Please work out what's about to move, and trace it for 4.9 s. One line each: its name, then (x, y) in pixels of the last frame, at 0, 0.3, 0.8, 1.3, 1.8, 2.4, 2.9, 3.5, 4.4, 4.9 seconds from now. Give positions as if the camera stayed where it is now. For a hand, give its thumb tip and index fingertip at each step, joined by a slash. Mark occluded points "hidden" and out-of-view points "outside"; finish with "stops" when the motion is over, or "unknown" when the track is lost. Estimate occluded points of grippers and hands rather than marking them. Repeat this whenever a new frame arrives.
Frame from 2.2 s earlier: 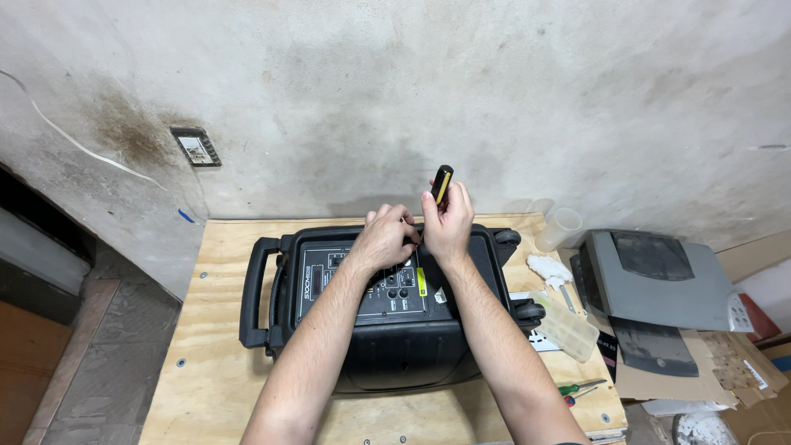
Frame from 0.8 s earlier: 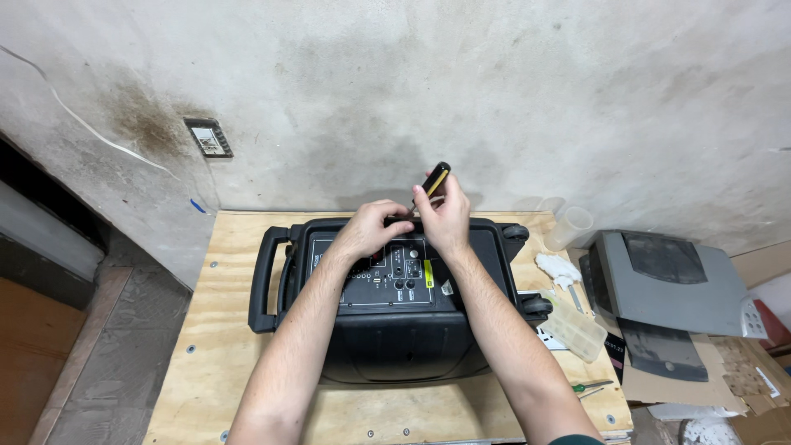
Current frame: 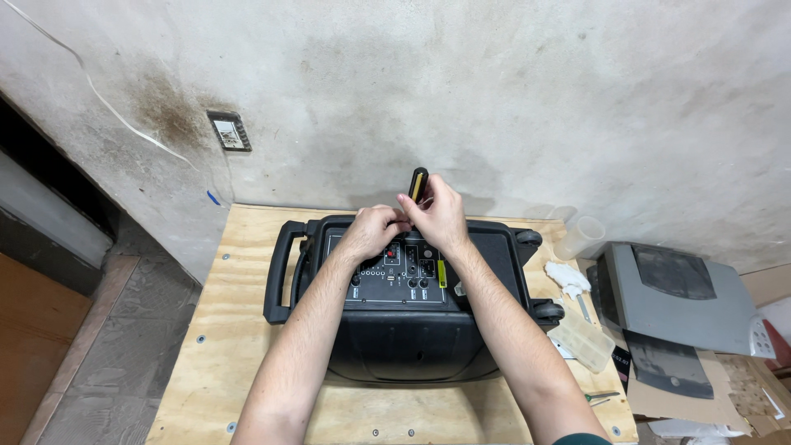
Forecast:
right hand: (401, 194)/(418, 191) (398, 173)/(407, 172) (411, 165)/(414, 190) (402, 167)/(412, 164) (400, 176)/(415, 163) (407, 174)/(402, 161) (404, 176)/(412, 159) (415, 173)/(406, 157) (402, 176)/(408, 156) (407, 175)/(408, 158)

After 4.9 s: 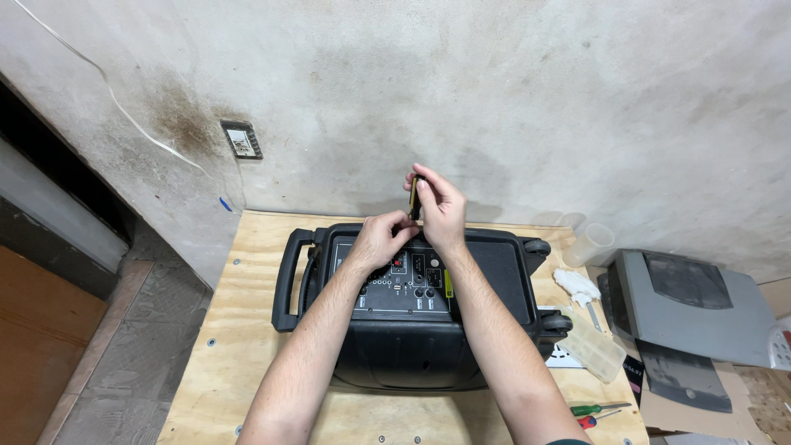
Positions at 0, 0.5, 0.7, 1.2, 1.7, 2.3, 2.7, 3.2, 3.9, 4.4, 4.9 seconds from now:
right hand: (415, 182)/(416, 165) (419, 183)/(412, 169) (408, 187)/(414, 171) (428, 178)/(414, 173) (420, 182)/(413, 172) (406, 189)/(411, 170) (403, 190)/(412, 173) (407, 187)/(409, 175) (407, 189)/(404, 176) (426, 179)/(410, 169) (414, 184)/(407, 162)

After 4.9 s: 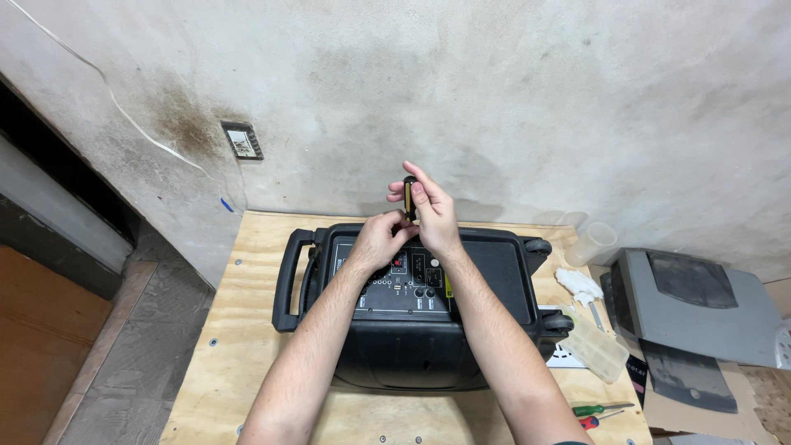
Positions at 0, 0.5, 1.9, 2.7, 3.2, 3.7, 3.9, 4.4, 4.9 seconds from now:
black and yellow screwdriver: (409, 204) (408, 209) (421, 205) (434, 199) (430, 198) (389, 208) stops
left hand: (416, 228)/(409, 228) (419, 231)/(407, 231) (419, 236)/(413, 233) (410, 252)/(407, 248) (405, 233)/(415, 224) (381, 231)/(389, 222) stops
right hand: (413, 182)/(407, 160) (415, 185)/(402, 170) (414, 187)/(418, 165) (437, 175)/(435, 169) (436, 173)/(439, 168) (378, 200)/(394, 181) (377, 200)/(393, 182) (374, 205)/(389, 187) (379, 200)/(398, 185)

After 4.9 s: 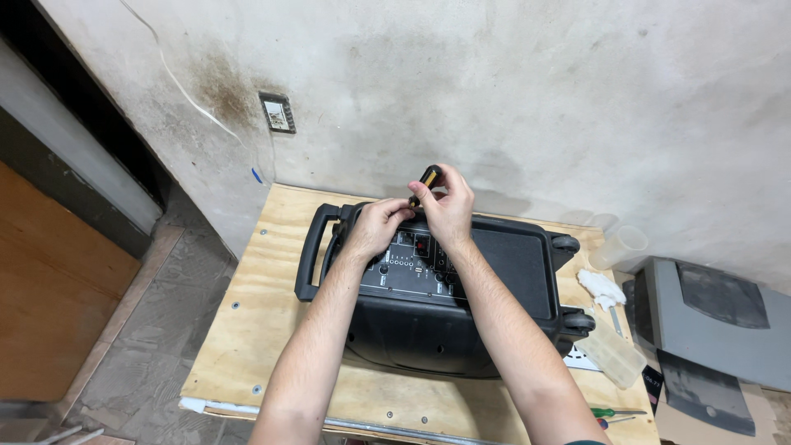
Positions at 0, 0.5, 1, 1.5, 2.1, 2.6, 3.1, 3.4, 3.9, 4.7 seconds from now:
black and yellow screwdriver: (421, 189) (411, 176) (410, 184) stops
left hand: (411, 211)/(418, 207) (408, 206)/(413, 207) (408, 211)/(411, 209) (404, 213)/(403, 207) stops
right hand: (411, 180)/(430, 167) (405, 145)/(402, 149) (419, 147)/(409, 153) (394, 165)/(401, 148) (399, 167)/(407, 149) (395, 171)/(401, 151) (406, 170)/(398, 151) (394, 174)/(395, 149) (397, 174)/(403, 147) (397, 170)/(406, 148)

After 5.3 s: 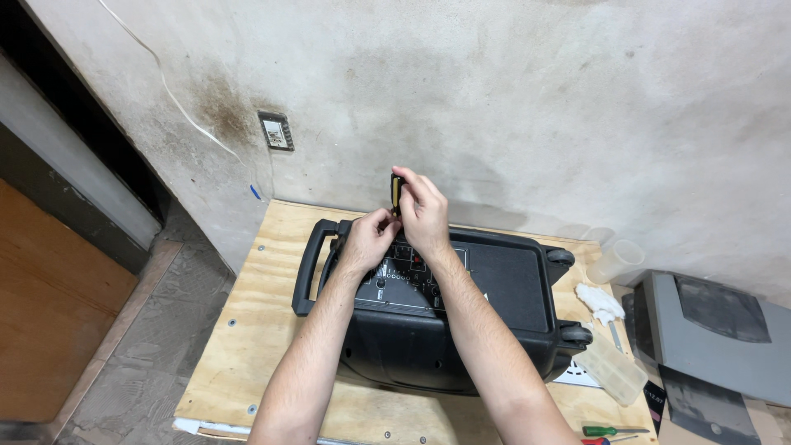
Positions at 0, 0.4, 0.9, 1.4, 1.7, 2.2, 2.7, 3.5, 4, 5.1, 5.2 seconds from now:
right hand: (405, 184)/(395, 164) (402, 189)/(399, 168) (392, 187)/(395, 165) (384, 192)/(390, 169) (396, 192)/(390, 170) (401, 188)/(401, 163) (403, 188)/(397, 168) (394, 190)/(396, 165) stops

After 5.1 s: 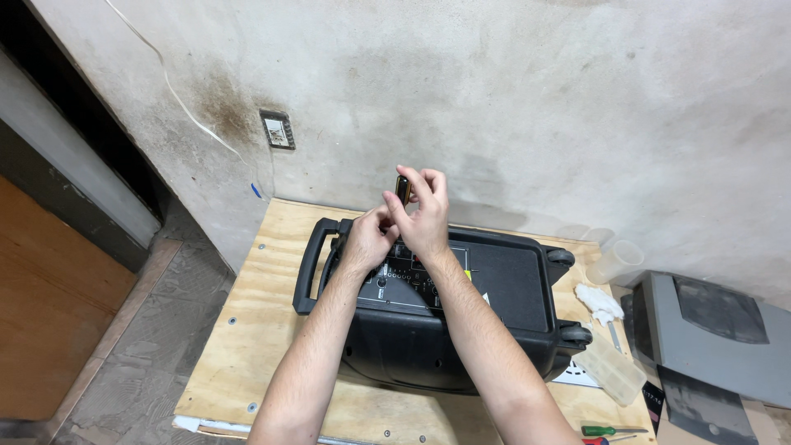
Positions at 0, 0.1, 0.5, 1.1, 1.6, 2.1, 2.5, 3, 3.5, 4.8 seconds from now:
black and yellow screwdriver: (402, 197) (403, 196) (402, 196) (405, 194) (402, 194) (403, 194) (400, 194) (408, 195) (427, 192) (387, 195)
left hand: (398, 227)/(395, 225) (401, 228)/(397, 225) (397, 226)/(397, 224) (401, 225)/(397, 221) (400, 226)/(395, 220) (399, 225)/(398, 225) (400, 226)/(396, 223) (401, 240)/(399, 231) (400, 240)/(403, 236) (377, 221)/(380, 211)
right hand: (395, 190)/(400, 166) (394, 189)/(402, 164) (391, 190)/(402, 164) (395, 187)/(406, 165) (395, 189)/(404, 163) (403, 189)/(405, 166) (410, 191)/(413, 161) (403, 190)/(411, 162) (422, 186)/(433, 162) (382, 187)/(395, 161)

